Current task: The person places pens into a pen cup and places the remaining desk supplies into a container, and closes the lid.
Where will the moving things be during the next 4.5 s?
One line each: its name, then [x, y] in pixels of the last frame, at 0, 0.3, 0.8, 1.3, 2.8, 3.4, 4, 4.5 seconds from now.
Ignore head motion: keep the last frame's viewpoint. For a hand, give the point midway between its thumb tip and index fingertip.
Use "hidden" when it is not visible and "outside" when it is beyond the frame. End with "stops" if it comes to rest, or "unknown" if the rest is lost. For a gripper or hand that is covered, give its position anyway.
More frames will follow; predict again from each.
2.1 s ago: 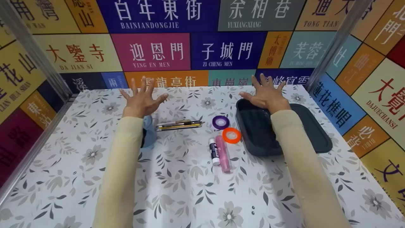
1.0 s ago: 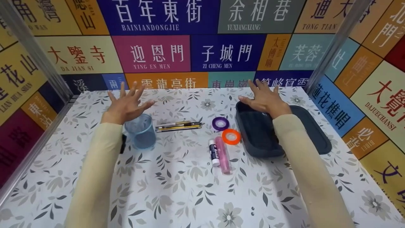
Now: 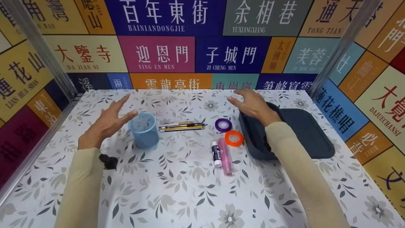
left hand: [138, 100] [137, 104] [139, 114] [139, 119] [148, 126] stops
right hand: [235, 92] [226, 96] [216, 100] [208, 106] [204, 119] [203, 121] [202, 121] [203, 115]

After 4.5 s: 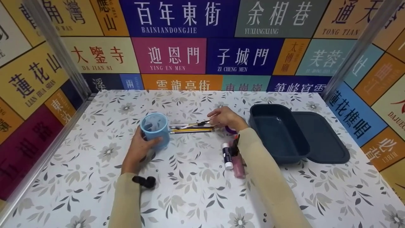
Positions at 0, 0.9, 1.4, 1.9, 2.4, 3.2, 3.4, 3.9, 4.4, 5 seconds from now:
clear pen with black grip: [194, 125] [190, 110] [188, 104] [178, 103] [173, 107] [166, 120] [164, 124] stops
right hand: [213, 117] [213, 95] [214, 85] [206, 86] [198, 91] [181, 104] [177, 107] [174, 110] [185, 104] [199, 91]

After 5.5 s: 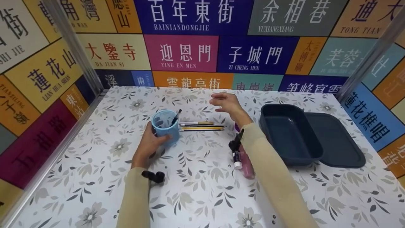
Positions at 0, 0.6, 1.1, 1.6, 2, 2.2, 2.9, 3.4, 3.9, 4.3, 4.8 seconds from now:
white pen with gold cap: [196, 123] [196, 123] [196, 123] [196, 123] [197, 122] [200, 120] [207, 115] [214, 113] [212, 105] [207, 105] [192, 109]
right hand: [214, 96] [214, 107] [212, 117] [211, 119] [212, 119] [214, 117] [222, 111] [228, 97] [231, 88] [226, 86] [210, 89]

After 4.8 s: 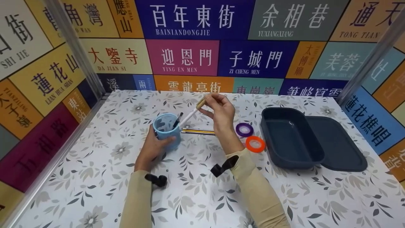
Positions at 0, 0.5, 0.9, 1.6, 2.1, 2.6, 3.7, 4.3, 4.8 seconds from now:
white pen with gold cap: [193, 112] [182, 115] [178, 122] [177, 123] [175, 125] stops
right hand: [211, 92] [203, 95] [197, 102] [195, 104] [189, 109] [184, 116] [194, 115] [207, 113] [216, 118]

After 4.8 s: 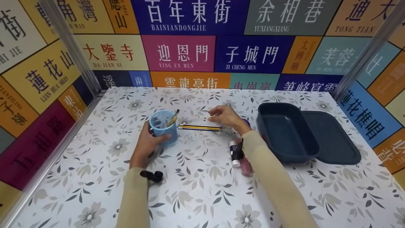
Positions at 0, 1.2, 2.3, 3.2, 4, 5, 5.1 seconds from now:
dark pencil: [200, 125] [200, 125] [202, 122] [204, 112] [200, 110] [182, 102] [179, 105]
right hand: [213, 113] [218, 122] [220, 118] [217, 102] [211, 92] [195, 85] [193, 87]

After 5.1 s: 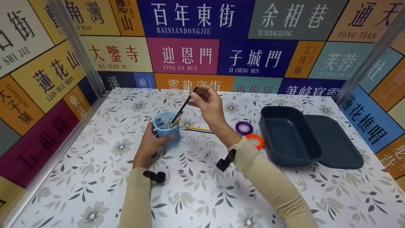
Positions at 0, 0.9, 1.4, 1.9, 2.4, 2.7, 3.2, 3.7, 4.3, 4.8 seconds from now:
dark pencil: [184, 106] [179, 115] [176, 121] stops
right hand: [197, 89] [190, 102] [190, 107] [201, 105] [211, 105] [216, 106] [221, 109] [219, 117] [217, 123] [217, 124]

